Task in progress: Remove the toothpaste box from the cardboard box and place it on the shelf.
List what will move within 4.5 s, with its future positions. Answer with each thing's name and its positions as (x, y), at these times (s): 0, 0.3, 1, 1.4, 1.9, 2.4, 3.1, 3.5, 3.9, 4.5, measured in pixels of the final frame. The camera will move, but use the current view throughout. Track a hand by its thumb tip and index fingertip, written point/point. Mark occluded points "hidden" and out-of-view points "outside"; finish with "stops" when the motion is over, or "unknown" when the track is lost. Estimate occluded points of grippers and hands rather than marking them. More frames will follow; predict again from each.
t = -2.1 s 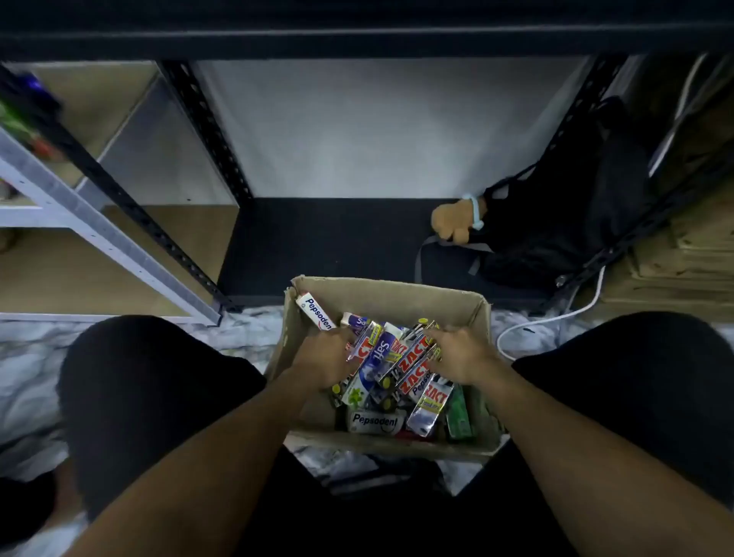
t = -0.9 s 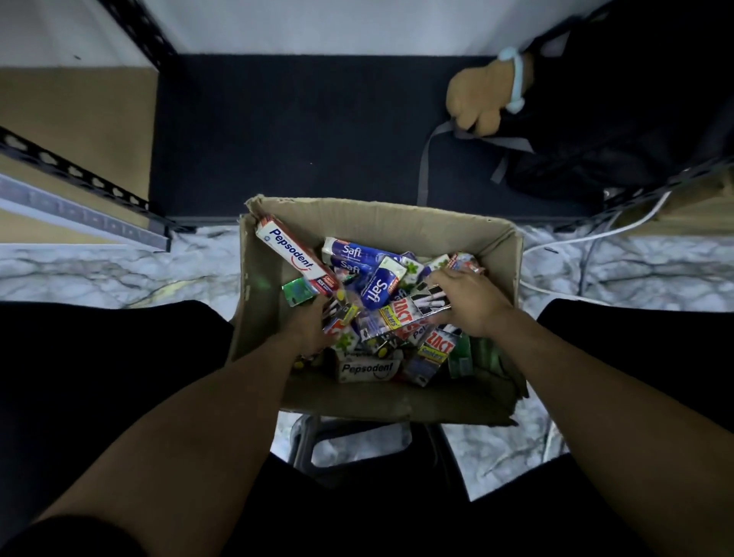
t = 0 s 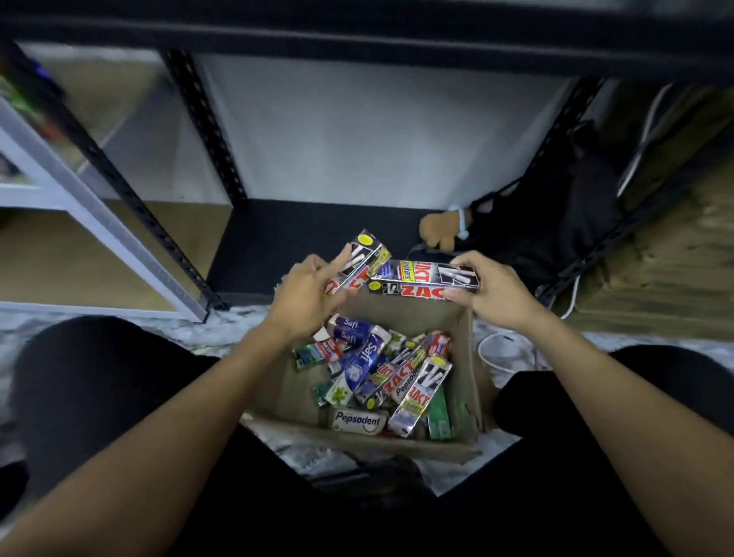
silver Zact Smokers toothpaste box: (354, 265) (354, 160) outside outside outside outside outside outside stops
silver Zact Smokers toothpaste box: (424, 279) (466, 183) outside outside outside outside outside outside stops
left hand: (353, 286)/(346, 243) (348, 193)/(345, 127) outside outside outside outside outside outside (398, 36)/outside (380, 309)/(368, 286)
right hand: (446, 297)/(452, 271) (497, 211)/(511, 171) outside outside outside outside outside outside (430, 35)/outside (392, 309)/(404, 278)

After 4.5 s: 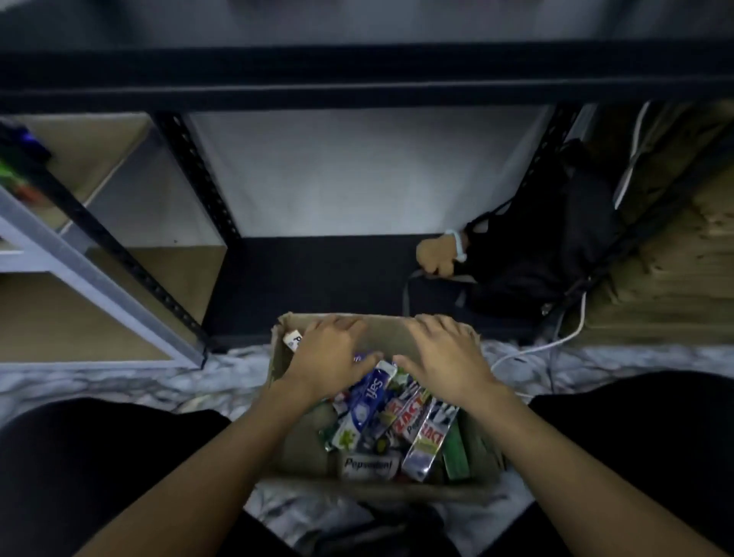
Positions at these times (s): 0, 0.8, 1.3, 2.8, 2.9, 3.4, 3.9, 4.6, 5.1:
blue Safi toothpaste box: (365, 404) (365, 404) (377, 398) outside outside outside outside outside outside
silver Zact Smokers toothpaste box: (430, 438) (429, 421) (434, 420) outside outside outside outside outside outside
left hand: (381, 353)/(368, 328) (362, 417)/(355, 406) (367, 419)/(356, 409) (336, 22)/outside outside outside outside outside outside
right hand: (394, 353)/(404, 317) (422, 424)/(461, 400) (423, 423)/(467, 400) (551, 31)/outside (550, 11)/outside outside outside outside outside

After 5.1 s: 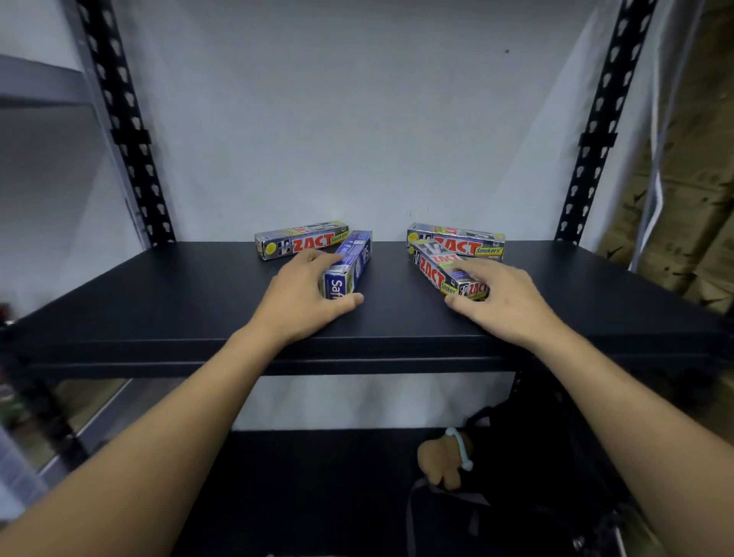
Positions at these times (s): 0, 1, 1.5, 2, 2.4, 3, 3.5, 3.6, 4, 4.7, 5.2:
silver Zact Smokers toothpaste box: outside outside outside outside outside (464, 525) (632, 381) (642, 345) (575, 298) (561, 274) (548, 262)
red and white Pepsodent toothpaste box: outside outside outside outside outside outside outside outside (699, 305) (632, 280) (598, 256)
left hand: (361, 295)/(340, 256) outside outside outside outside outside/(432, 546) (630, 491)/(583, 381) (636, 436)/(603, 340) (590, 315)/(546, 329) (582, 301)/(563, 264) (565, 284)/(546, 252)
right hand: (449, 296)/(454, 264) outside outside outside outside outside/(546, 521) outside outside (675, 282)/(662, 260) (631, 308)/(631, 264) (620, 275)/(616, 242)

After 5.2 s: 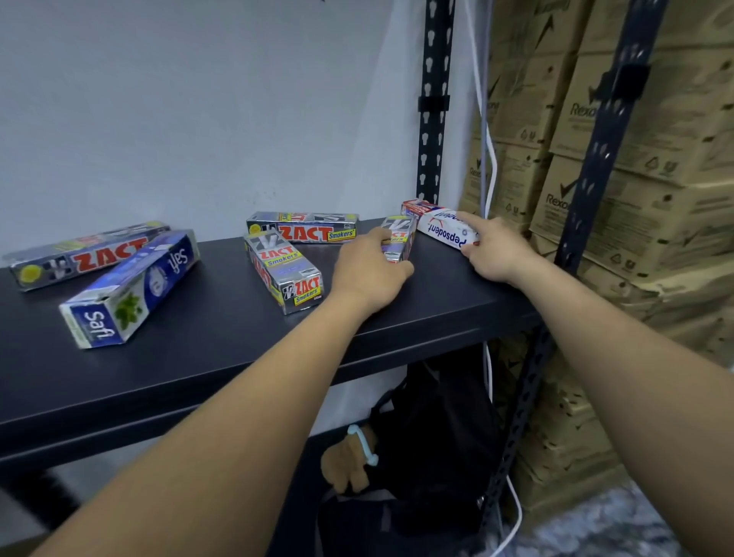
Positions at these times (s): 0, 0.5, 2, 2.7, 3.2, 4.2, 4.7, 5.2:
silver Zact Smokers toothpaste box: (396, 239) (394, 241) hidden hidden hidden (386, 252) stops
red and white Pepsodent toothpaste box: (440, 225) (443, 224) hidden hidden hidden hidden (232, 372) hidden
left hand: (409, 261)/(389, 229) (405, 271)/(394, 232) outside outside outside outside unknown
right hand: (465, 242)/(459, 208) (473, 250)/(475, 216) outside outside outside outside outside outside

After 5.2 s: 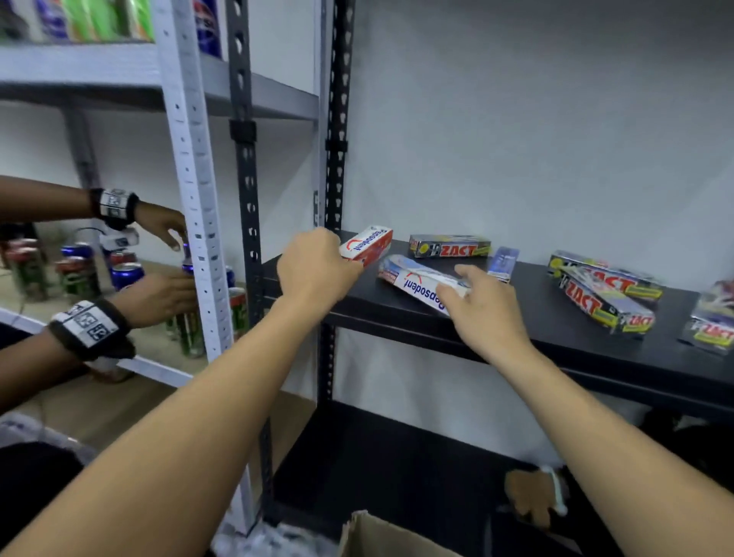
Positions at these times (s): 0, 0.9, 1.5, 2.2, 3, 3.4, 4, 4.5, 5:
red and white Pepsodent toothpaste box: (361, 248) (332, 242) (339, 244) (329, 249) stops
blue and white Pepsodent toothpaste box: (427, 285) (397, 252) stops
left hand: (362, 262)/(340, 257) (329, 237)/(314, 232) (343, 266)/(337, 236) (343, 268)/(326, 236) (421, 530)/(419, 500) outside outside outside outside
right hand: (444, 285)/(453, 267) (407, 265)/(412, 244) (408, 268)/(413, 241) (409, 279)/(415, 249) (484, 555)/(479, 508) outside outside outside outside

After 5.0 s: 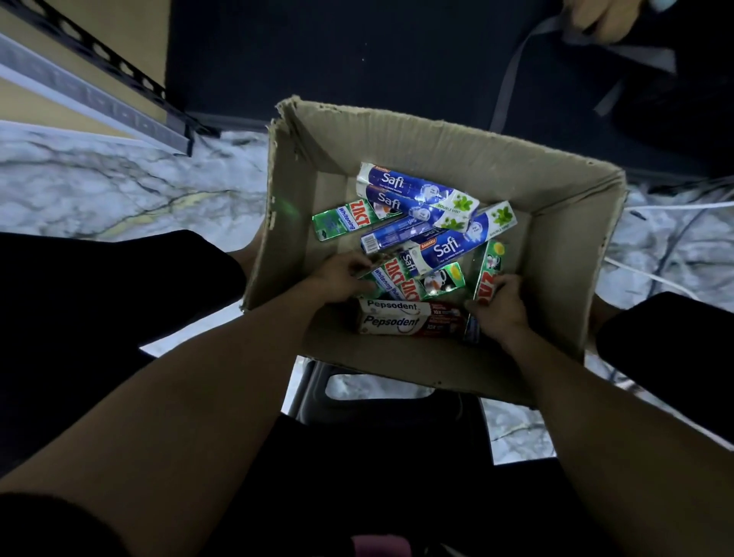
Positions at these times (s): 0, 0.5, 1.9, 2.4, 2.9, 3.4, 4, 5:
right hand: (468, 306)/(492, 288) (483, 298)/(504, 284) unknown

